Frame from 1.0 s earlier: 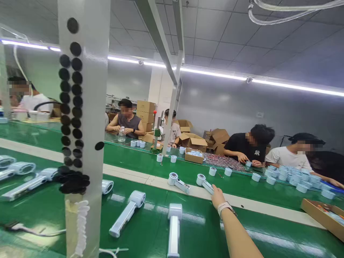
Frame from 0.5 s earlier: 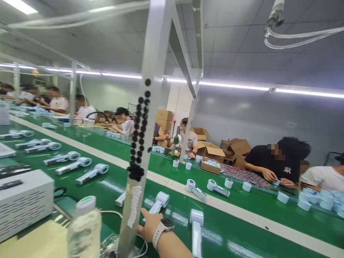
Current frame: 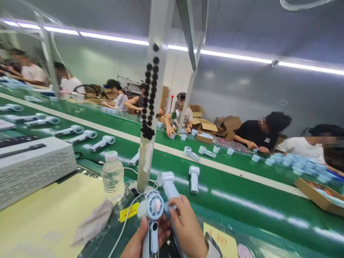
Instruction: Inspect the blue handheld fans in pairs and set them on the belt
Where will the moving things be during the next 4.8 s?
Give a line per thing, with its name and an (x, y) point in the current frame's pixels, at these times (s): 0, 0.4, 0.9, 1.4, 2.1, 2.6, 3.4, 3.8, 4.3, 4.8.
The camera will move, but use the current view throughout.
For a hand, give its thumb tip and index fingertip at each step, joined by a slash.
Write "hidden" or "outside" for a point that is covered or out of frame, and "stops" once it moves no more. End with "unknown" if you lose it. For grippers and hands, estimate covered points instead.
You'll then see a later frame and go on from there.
light blue handheld fan: (170, 189) (155, 198) (157, 208) (165, 213) (159, 212) (160, 208) outside outside outside outside
light blue handheld fan: (154, 221) (147, 233) (140, 231) (144, 248) (139, 236) (142, 225) (176, 249) (183, 250) (176, 251) (171, 249)
white charging cable: (123, 226) outside outside outside outside outside stops
left hand: (154, 219)/(161, 220) (142, 245)/(157, 214) (116, 223)/(149, 219) outside/(157, 242) (116, 227)/(150, 232) (125, 219)/(153, 227) outside/(188, 254) outside outside/(190, 249) outside/(182, 243)
right hand: (173, 211)/(165, 207) outside outside outside outside outside outside outside/(201, 254) outside outside

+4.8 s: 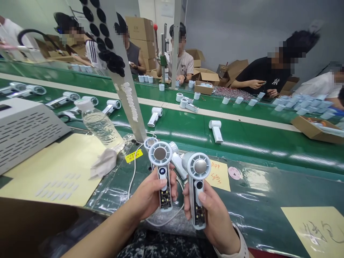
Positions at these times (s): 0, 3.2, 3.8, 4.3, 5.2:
light blue handheld fan: (198, 186) (35, 218) (56, 209) (57, 200) (152, 161)
light blue handheld fan: (162, 173) outside (20, 236) (24, 222) (127, 183)
clear plastic water bottle: (101, 126) (101, 146) (113, 131) (112, 125) (112, 125)
whitish wiping cloth: (104, 163) (104, 163) (104, 163) (106, 173) (145, 212)
left hand: (169, 179)/(173, 169) outside/(20, 218) outside/(41, 222) outside/(50, 208) (112, 164)/(137, 178)
right hand: (198, 190)/(188, 188) (97, 149)/(112, 134) (119, 140)/(129, 133) (111, 165)/(107, 170) (132, 193)/(133, 207)

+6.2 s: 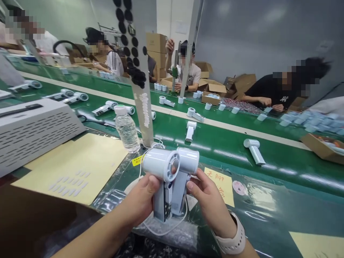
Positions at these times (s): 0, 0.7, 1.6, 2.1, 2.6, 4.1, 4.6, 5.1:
light blue handheld fan: (183, 176) (245, 207) (225, 196) (245, 243) hidden outside outside outside
light blue handheld fan: (161, 179) (198, 190) (191, 193) (180, 228) (138, 160) (336, 197) (335, 207) (335, 207)
light blue handheld fan: (254, 150) (254, 150) (254, 150) (254, 150) (254, 150) (254, 150) (235, 141) (198, 138)
light blue handheld fan: (190, 130) (190, 130) (190, 130) (190, 130) (190, 130) (190, 130) (190, 130) (186, 147)
left hand: (157, 176)/(174, 174) (211, 195)/(207, 182) (195, 192)/(197, 176) (182, 215)/(191, 201) (175, 173)/(165, 163) unknown
right hand: (186, 180)/(181, 169) (238, 190)/(220, 196) (224, 183)/(212, 178) (234, 239)/(235, 203) (319, 230)/(308, 214) (322, 190)/(329, 182) (231, 146)/(233, 145) (193, 159)/(194, 153)

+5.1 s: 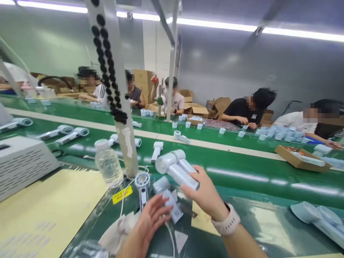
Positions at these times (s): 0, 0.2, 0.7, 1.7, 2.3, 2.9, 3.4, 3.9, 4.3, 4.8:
light blue handheld fan: (184, 163) (160, 187) (146, 199) (137, 204) (144, 206) (147, 194) (187, 220) (187, 218) (184, 220) (183, 225)
light blue handheld fan: (176, 172) (142, 200) (133, 211) (127, 215) (131, 227) (135, 214) (154, 212) (152, 221) (153, 222) (150, 211)
white charging cable: (173, 242) (166, 257) outside outside outside outside stops
left hand: (145, 212)/(163, 199) (137, 191)/(152, 184) (112, 203)/(145, 197) (108, 205)/(138, 210) (104, 233)/(144, 220) (134, 228)/(146, 218) (150, 212)/(161, 218) (157, 241)/(165, 218) (160, 245)/(168, 220) (158, 219)/(160, 207)
right hand: (180, 187)/(181, 181) outside/(154, 205) (166, 232)/(161, 237) (155, 256)/outside (162, 245)/outside (174, 240)/(173, 246) (188, 229)/(182, 218) (187, 230)/(186, 212) (184, 235)/(183, 215) (183, 234)/(182, 218)

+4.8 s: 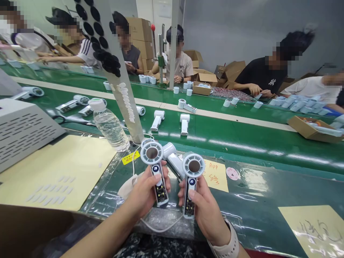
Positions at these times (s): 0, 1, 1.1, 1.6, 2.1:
light blue handheld fan: (191, 183) (195, 184) (196, 184) (197, 190) (207, 198)
light blue handheld fan: (156, 171) (165, 179) (166, 184) (173, 189) (171, 191)
left hand: (164, 177)/(166, 167) (174, 185)/(171, 175) (171, 179)/(169, 175) (167, 187)/(174, 174) (170, 180)/(181, 193)
right hand: (188, 189)/(187, 177) (198, 180)/(189, 178) (202, 177)/(187, 183) (206, 183)/(191, 181) (216, 182)/(201, 190)

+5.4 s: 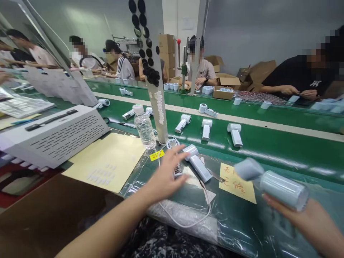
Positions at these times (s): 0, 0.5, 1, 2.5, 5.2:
light blue handheld fan: (282, 191) (315, 186) (298, 231) (220, 201) (240, 169)
light blue handheld fan: (252, 172) (341, 191) (341, 191) (341, 191) hidden
right hand: (264, 198)/(269, 187) (299, 181)/(302, 178) (237, 193)/(241, 187) (241, 215)/(216, 180) unknown

